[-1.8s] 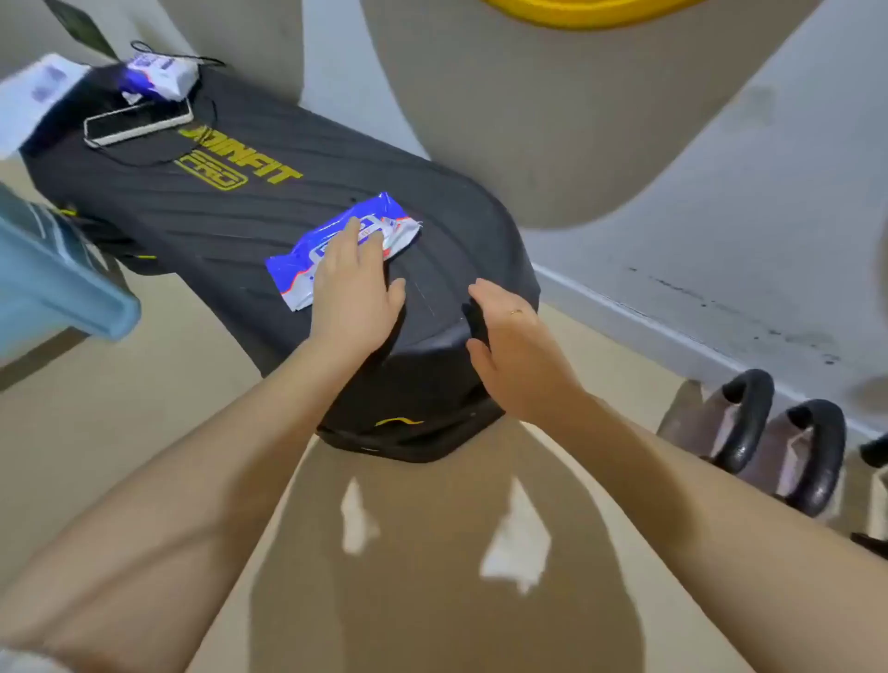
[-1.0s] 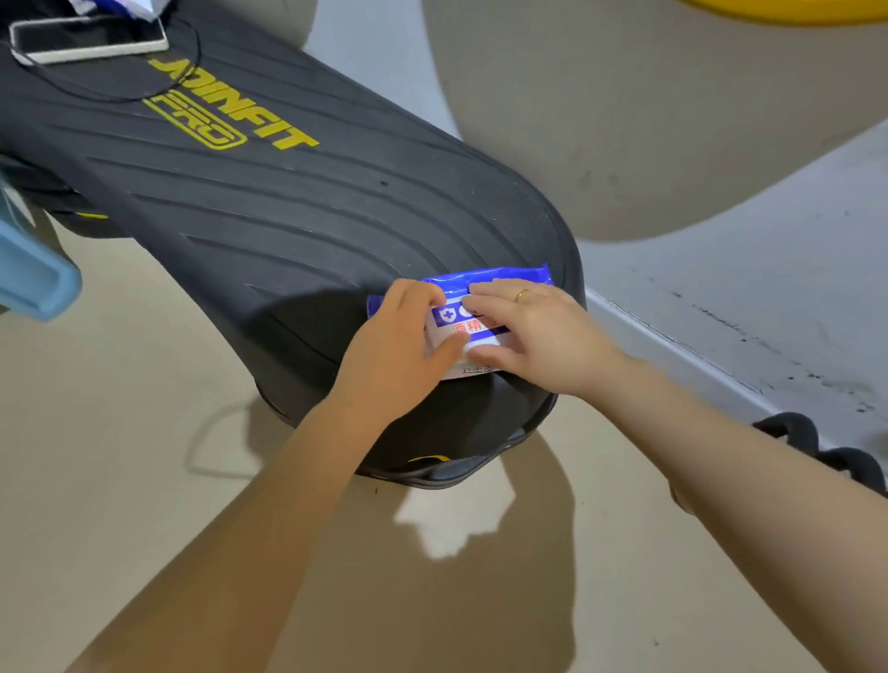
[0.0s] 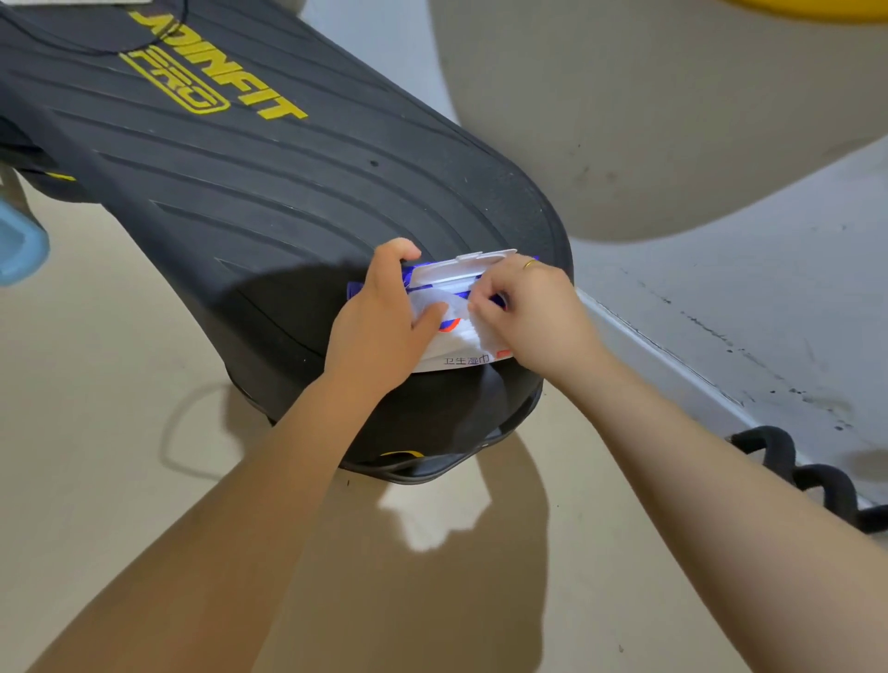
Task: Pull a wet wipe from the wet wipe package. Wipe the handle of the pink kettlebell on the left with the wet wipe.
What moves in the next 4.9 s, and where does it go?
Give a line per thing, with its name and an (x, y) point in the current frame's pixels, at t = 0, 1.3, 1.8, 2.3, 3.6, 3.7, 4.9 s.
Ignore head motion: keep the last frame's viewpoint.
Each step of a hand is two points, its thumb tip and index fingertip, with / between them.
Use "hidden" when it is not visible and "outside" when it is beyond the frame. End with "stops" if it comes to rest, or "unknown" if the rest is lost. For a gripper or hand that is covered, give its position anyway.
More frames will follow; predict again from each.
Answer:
blue and white wet wipe package: (447, 319) (462, 298) (484, 276) stops
white wet wipe: (469, 314) (585, 376) (805, 522) outside (771, 448) (782, 437) (769, 462)
pink kettlebell with black handle: (760, 452) (760, 452) (760, 452) (760, 452) (764, 500) (770, 498) (775, 506)
left hand: (441, 300)/(411, 245) (478, 319)/(455, 329) (791, 503)/(786, 502) (777, 473)/(782, 476) (774, 522)/(772, 513) (777, 521)/(765, 514) (765, 522)/(748, 506)
right hand: (480, 295)/(479, 301) (627, 321)/(615, 339) (809, 446)/(777, 459) outside (777, 445)/(776, 414) (781, 425)/(764, 418) (757, 435)/(768, 465)

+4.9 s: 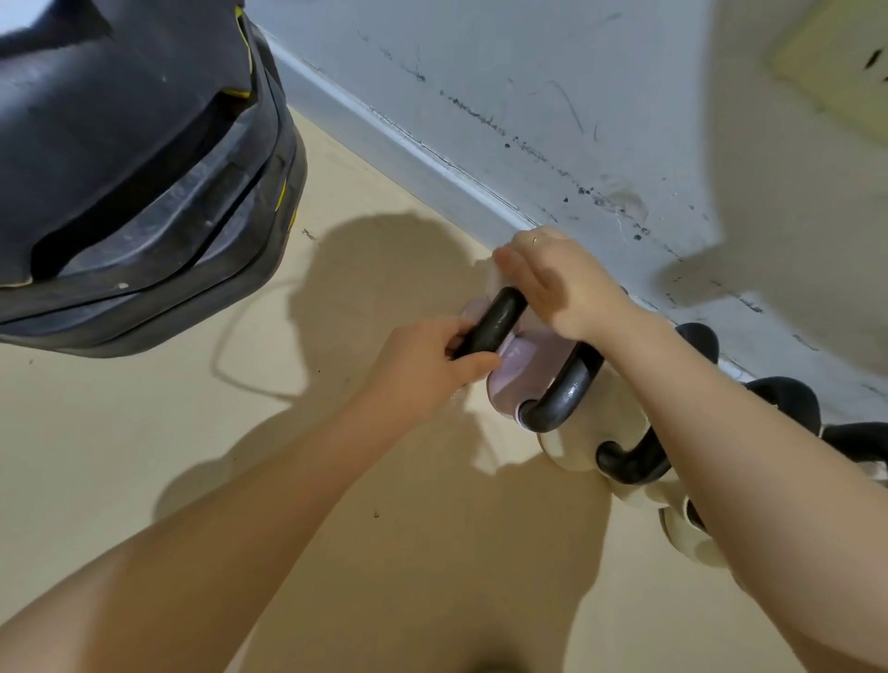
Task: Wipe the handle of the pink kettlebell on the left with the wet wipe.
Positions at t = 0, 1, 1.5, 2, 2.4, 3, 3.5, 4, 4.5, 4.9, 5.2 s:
white wet wipe: (501, 275) (510, 316) (475, 360) (496, 280) (503, 302) hidden hidden hidden hidden hidden hidden
pink kettlebell with black handle: (488, 327) (519, 311) (496, 336) (496, 336) (492, 335) (499, 335) (500, 327) (500, 327) (500, 327) (515, 318) (511, 320)
left hand: (495, 354)/(493, 339) (502, 354)/(500, 352) (417, 293)/(476, 336) (402, 302)/(466, 327) (468, 367)/(486, 340) (472, 367)/(469, 336) (371, 346)/(385, 333) (395, 353)/(415, 346) (458, 339)/(476, 330) (517, 342)/(501, 333) (510, 350)/(491, 357)
right hand: (493, 241)/(517, 284) (530, 298)/(506, 296) (446, 364)/(479, 342) (501, 275)/(505, 252) (522, 304)/(508, 282) (473, 317)/(503, 345) (463, 344)/(480, 360) (500, 371)/(489, 350) (523, 301)/(508, 308) (540, 297)/(510, 290) (518, 315)/(502, 322)

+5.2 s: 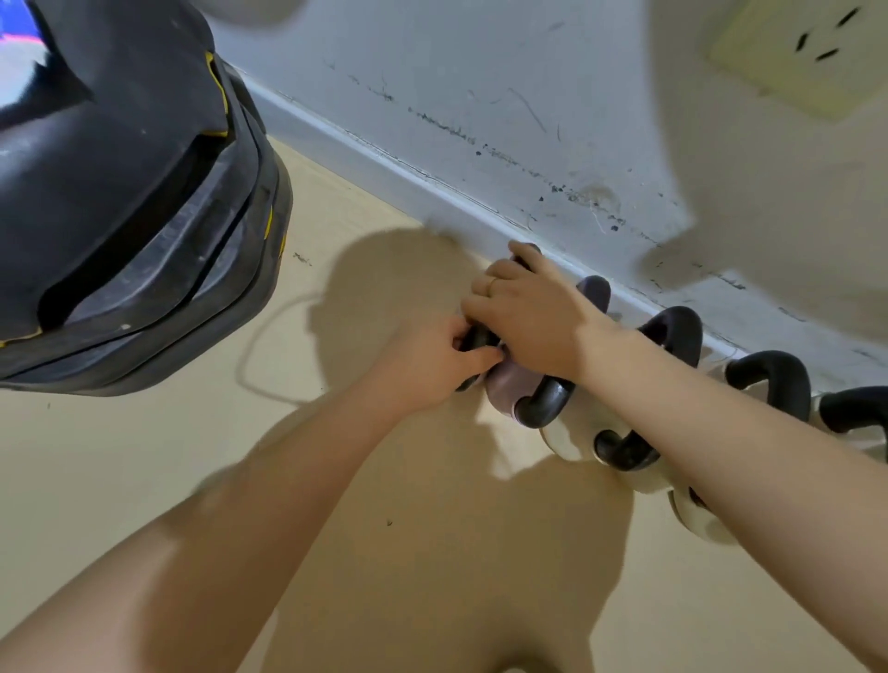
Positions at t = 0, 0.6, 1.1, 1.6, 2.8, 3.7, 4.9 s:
white wet wipe: hidden (485, 272) (472, 288) (512, 263) (485, 317) (460, 339) hidden
pink kettlebell with black handle: (486, 325) (449, 347) (432, 353) (468, 349) (488, 319) (488, 319) (485, 327)
left hand: (498, 351)/(479, 360) (432, 408)/(436, 399) (418, 403)/(425, 390) (458, 384)/(454, 390) (386, 300)/(455, 332) (385, 328)/(419, 333) (505, 340)/(494, 339)
right hand: (504, 316)/(490, 324) (497, 301)/(478, 278) (450, 297)/(449, 307) (498, 272)/(502, 272) (430, 368)/(497, 306) (485, 343)/(486, 339) (494, 266)/(492, 286)

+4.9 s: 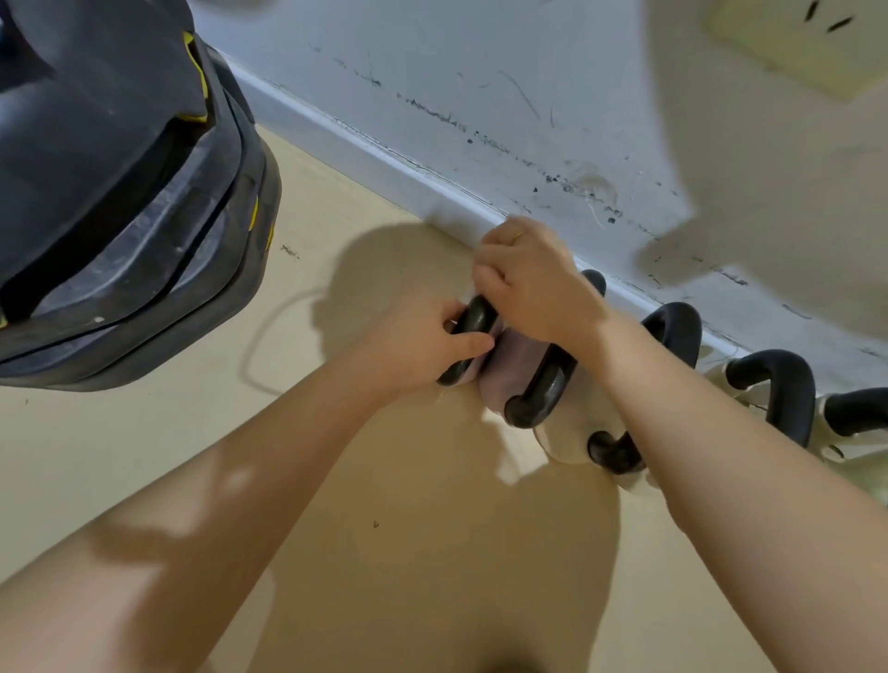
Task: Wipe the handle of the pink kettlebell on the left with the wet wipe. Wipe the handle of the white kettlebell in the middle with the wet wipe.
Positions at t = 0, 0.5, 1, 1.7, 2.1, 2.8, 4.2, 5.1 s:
white wet wipe: hidden hidden hidden (518, 295) (504, 320) (460, 336) (686, 287) (536, 338)
pink kettlebell with black handle: (475, 322) (472, 339) (478, 312) (474, 314) (480, 309) stops
pink kettlebell with black handle: (530, 369) (530, 369) (530, 369) (530, 369) (530, 369) (530, 369) (567, 367) (555, 406)
left hand: (493, 336)/(483, 335) (485, 375)/(494, 370) (487, 337)/(491, 328) (454, 323)/(482, 343) (427, 301)/(481, 327) (353, 300)/(399, 314) (580, 338)/(558, 336) (534, 394)/(525, 405)
right hand: (484, 258)/(483, 280) (478, 277)/(501, 308) (492, 248)/(476, 277) (488, 258)/(493, 258) (453, 333)/(448, 340) (440, 393)/(455, 336) (768, 247)/(731, 272) (535, 301)/(562, 343)

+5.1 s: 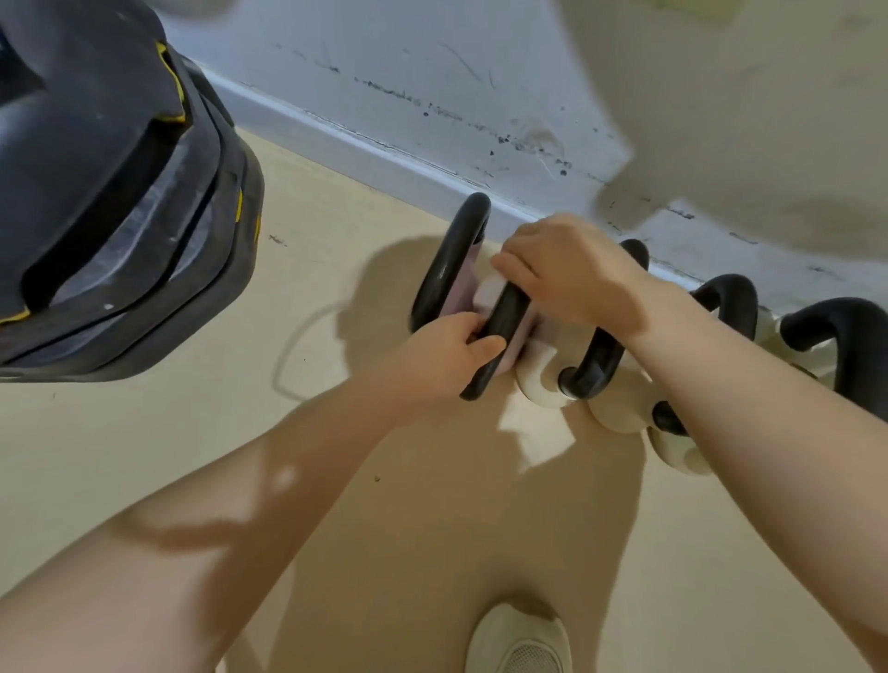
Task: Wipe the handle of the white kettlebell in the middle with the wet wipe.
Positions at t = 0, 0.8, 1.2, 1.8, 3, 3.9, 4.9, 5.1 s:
white wet wipe: (494, 282) (524, 276) (529, 244) (489, 269) hidden (504, 324) hidden hidden
pink kettlebell with black handle: (501, 326) (501, 326) (502, 324) (487, 323) (503, 315) (518, 290) (513, 315) (520, 310)
left hand: (498, 333)/(495, 347) (496, 326)/(494, 342) (508, 325)/(503, 346) (488, 335)/(484, 354) (520, 308)/(519, 328) (477, 315)/(504, 325) (497, 321)/(511, 317) (511, 349)/(515, 324)
right hand: (489, 246)/(519, 284) (557, 235)/(554, 256) (528, 230)/(581, 178) (489, 268)/(475, 256) (521, 227)/(518, 241) (489, 315)/(508, 312) (505, 237)/(547, 176) (483, 257)/(490, 205)

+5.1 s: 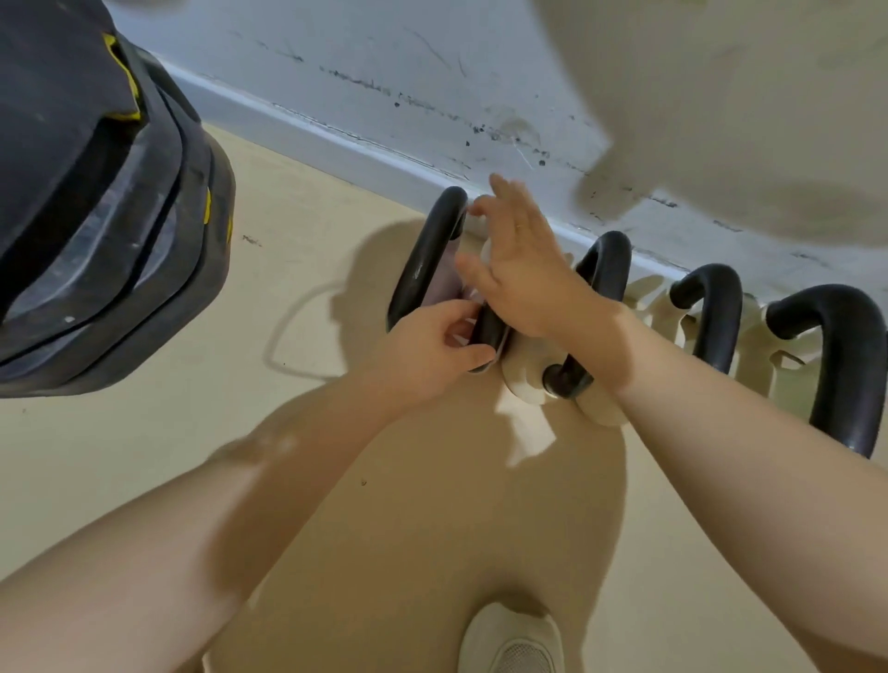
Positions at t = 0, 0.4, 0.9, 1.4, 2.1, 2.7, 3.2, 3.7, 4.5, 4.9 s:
white wet wipe: hidden hidden hidden hidden (501, 267) (516, 331) (487, 266) (466, 304) (487, 325) (572, 337)
pink kettlebell with black handle: (491, 316) (500, 297) (480, 312) (469, 329) stops
left hand: (491, 350)/(496, 323) (491, 350)/(490, 336) (487, 355)/(463, 331) (413, 385)/(426, 380) (442, 352)/(478, 327) (430, 331)/(465, 330) (420, 302)/(462, 324) (422, 294)/(477, 314) (427, 292)/(484, 327) (504, 295)/(526, 311)
right hand: (460, 255)/(466, 200) (470, 295)/(490, 308) (472, 277)/(496, 308) (465, 340)/(484, 345) (494, 285)/(521, 244) (466, 345)/(456, 348) (474, 272)/(478, 260) (479, 357)/(459, 313) (456, 349)/(490, 316) (563, 342)/(564, 328)

